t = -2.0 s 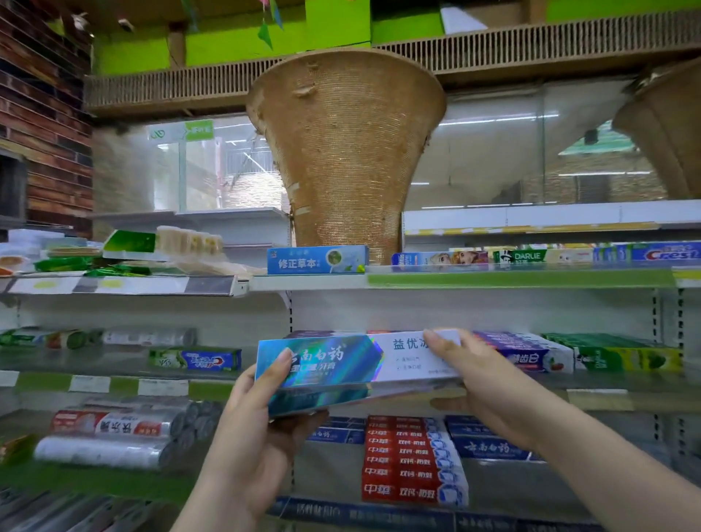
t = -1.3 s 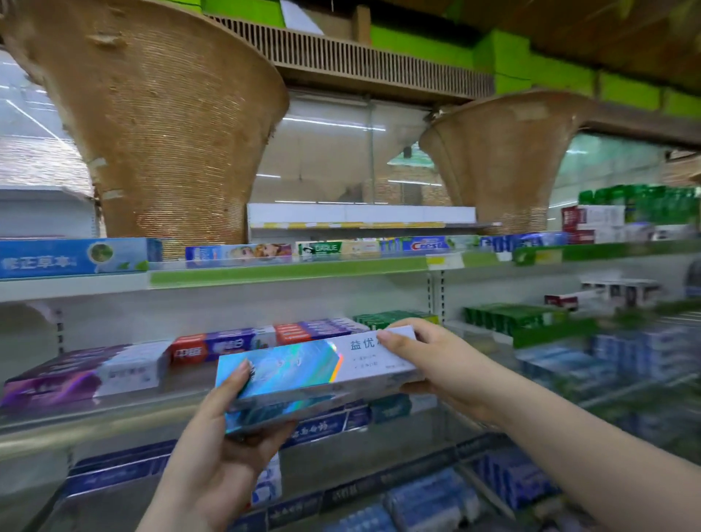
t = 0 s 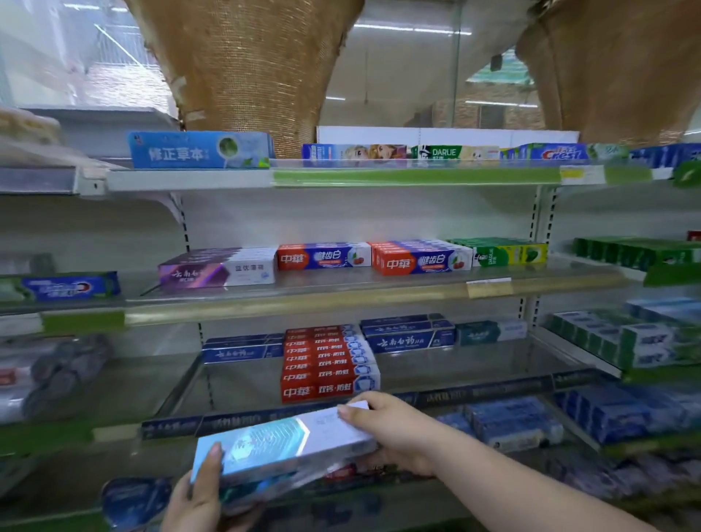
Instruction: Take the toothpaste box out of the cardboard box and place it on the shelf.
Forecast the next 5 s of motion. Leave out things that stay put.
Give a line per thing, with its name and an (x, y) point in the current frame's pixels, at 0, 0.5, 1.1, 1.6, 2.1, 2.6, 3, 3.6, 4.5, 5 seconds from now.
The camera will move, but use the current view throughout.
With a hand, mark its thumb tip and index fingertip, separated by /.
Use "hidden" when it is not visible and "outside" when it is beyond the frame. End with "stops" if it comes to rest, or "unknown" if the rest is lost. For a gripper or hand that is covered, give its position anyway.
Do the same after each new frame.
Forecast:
teal and white toothpaste box: (285, 444) (249, 443) (218, 472) (240, 500) outside outside (263, 471) (280, 457) stops
teal and white toothpaste box: (290, 483) (238, 485) (201, 518) outside outside outside outside outside (252, 522) (264, 461)
left hand: (219, 433)/(232, 444) (170, 437)/(180, 451) (140, 472)/(147, 483) (182, 498)/(178, 503) (216, 516)/outside (222, 492)/(217, 512) (221, 512)/(209, 520) (216, 505)/(206, 510) (225, 496)/(216, 500) (240, 463)/(227, 448)
right hand: (336, 405)/(338, 414) (296, 408)/(298, 414) (261, 440)/(264, 446) (268, 505)/(271, 494) outside outside (250, 472)/(253, 449) (273, 460)/(267, 438) (265, 452)/(274, 432) (287, 463)/(287, 438)

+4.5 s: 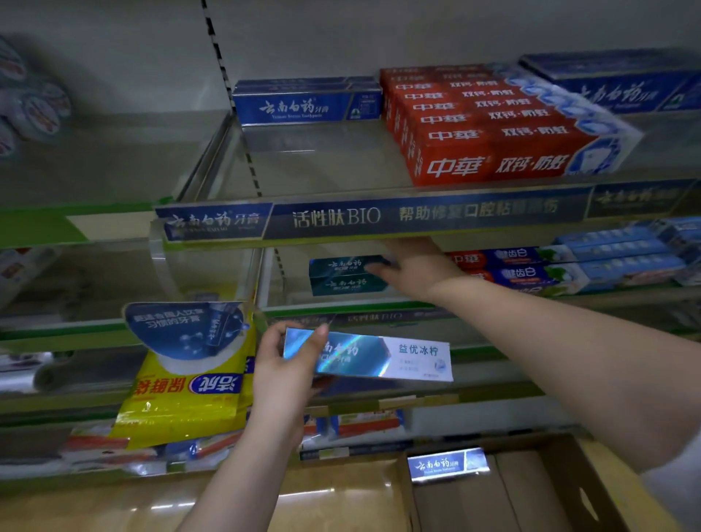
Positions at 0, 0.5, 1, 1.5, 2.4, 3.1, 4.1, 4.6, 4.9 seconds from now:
teal and white toothpaste box: (368, 355) (373, 280) (373, 288) (377, 290) (381, 290) hidden hidden hidden hidden
left hand: (323, 323)/(308, 325) (337, 280)/(313, 259) (336, 296)/(320, 273) (318, 258)/(299, 250) (371, 316)/(345, 280) (457, 505)/(466, 489) (440, 472)/(453, 447) (441, 484)/(442, 454) (444, 485)/(442, 456)
right hand: (366, 266)/(370, 239) (410, 283)/(399, 249) (404, 295)/(395, 259) (397, 300)/(391, 247) (414, 323)/(407, 277) (533, 466)/(529, 458) (483, 448)/(471, 456) (484, 463)/(469, 474) (482, 462)/(471, 474)

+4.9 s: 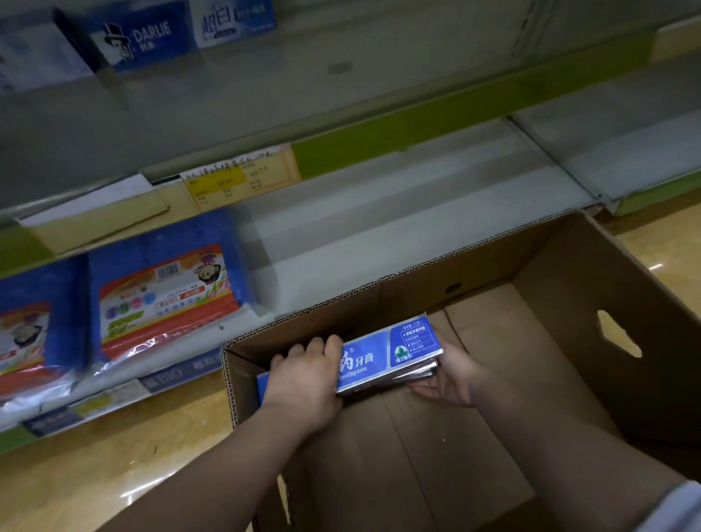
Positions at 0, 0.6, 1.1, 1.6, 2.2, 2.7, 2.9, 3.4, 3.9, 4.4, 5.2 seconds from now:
blue Yunnan Baiyao toothpaste box: (350, 358) (359, 361) (382, 350) (454, 353) (424, 339) (424, 283) (400, 273) (411, 263) outside hidden hidden
blue toothpaste box with green end: (367, 382) (379, 390) (393, 378) (450, 387) (425, 377) (423, 328) (405, 319) (419, 309) hidden hidden hidden
blue toothpaste box with green end: hidden hidden hidden hidden (372, 396) (348, 385) (350, 383) (398, 363) hidden hidden hidden
left hand: (347, 385)/(337, 335) (368, 394)/(347, 336) (385, 381)/(359, 317) (387, 340)/(380, 340) (360, 351)/(357, 336) (340, 317)/(347, 299) (324, 309)/(331, 294) (333, 299)/(346, 295) unknown
right hand: (419, 322)/(404, 349) (423, 333)/(418, 337) (443, 336)/(429, 327) (542, 362)/(496, 337) (519, 296)/(463, 320) (388, 366)/(399, 360) (386, 357)/(405, 356) (443, 337)/(439, 331) outside unknown

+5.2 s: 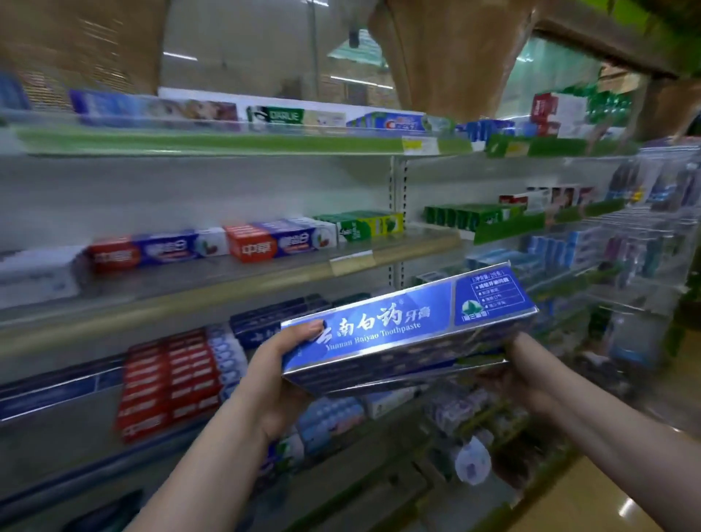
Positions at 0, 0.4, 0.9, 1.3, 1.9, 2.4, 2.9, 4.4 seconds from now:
blue Yunnan Baiyao toothpaste box: (407, 326) (250, 305) (261, 382) (302, 386) (298, 345) (347, 339) (316, 350) (351, 326)
blue toothpaste box with green end: (407, 367) (286, 355) (272, 421) (300, 427) hidden hidden hidden (333, 369)
blue toothpaste box with green end: (416, 380) (291, 374) (295, 431) (325, 432) (361, 322) (330, 316) (306, 325) (328, 306)
left hand: (331, 334)/(344, 333) (176, 327)/(205, 325) (163, 415)/(191, 405) (224, 417)/(226, 410) (232, 372)/(230, 371) (288, 373)/(262, 375) (247, 372)/(232, 378) (261, 328)/(278, 348)
right hand: (475, 325)/(463, 328) (358, 318)/(356, 320) (333, 367)/(331, 368) (351, 371)/(347, 376) (383, 294)/(382, 307) (352, 325)/(350, 312) (326, 328)/(329, 312) (364, 321)/(354, 326)

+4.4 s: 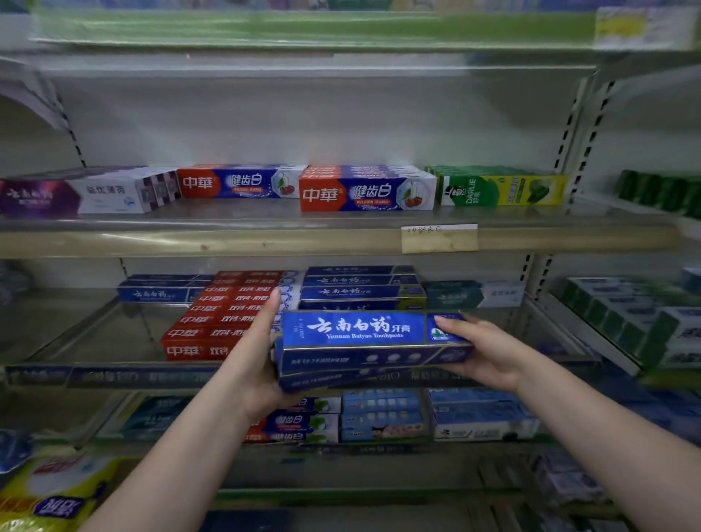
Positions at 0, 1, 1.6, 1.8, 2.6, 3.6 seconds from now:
blue Yunnan Baiyao toothpaste box: (375, 338) (418, 318) (363, 319) (364, 321) (361, 300) (361, 300)
blue toothpaste box with green end: (367, 375) (236, 294) (218, 304) (239, 302) (364, 319) (362, 336)
left hand: (286, 295)/(312, 323) (163, 271)/(168, 279) (135, 292)/(146, 306) (160, 289)/(170, 301) (320, 305)/(310, 302) (315, 338)/(298, 307)
right hand: (437, 326)/(429, 325) (462, 302)/(468, 297) (402, 324)/(423, 300) (404, 324)/(431, 306) (424, 307)/(428, 314) (415, 338)/(422, 315)

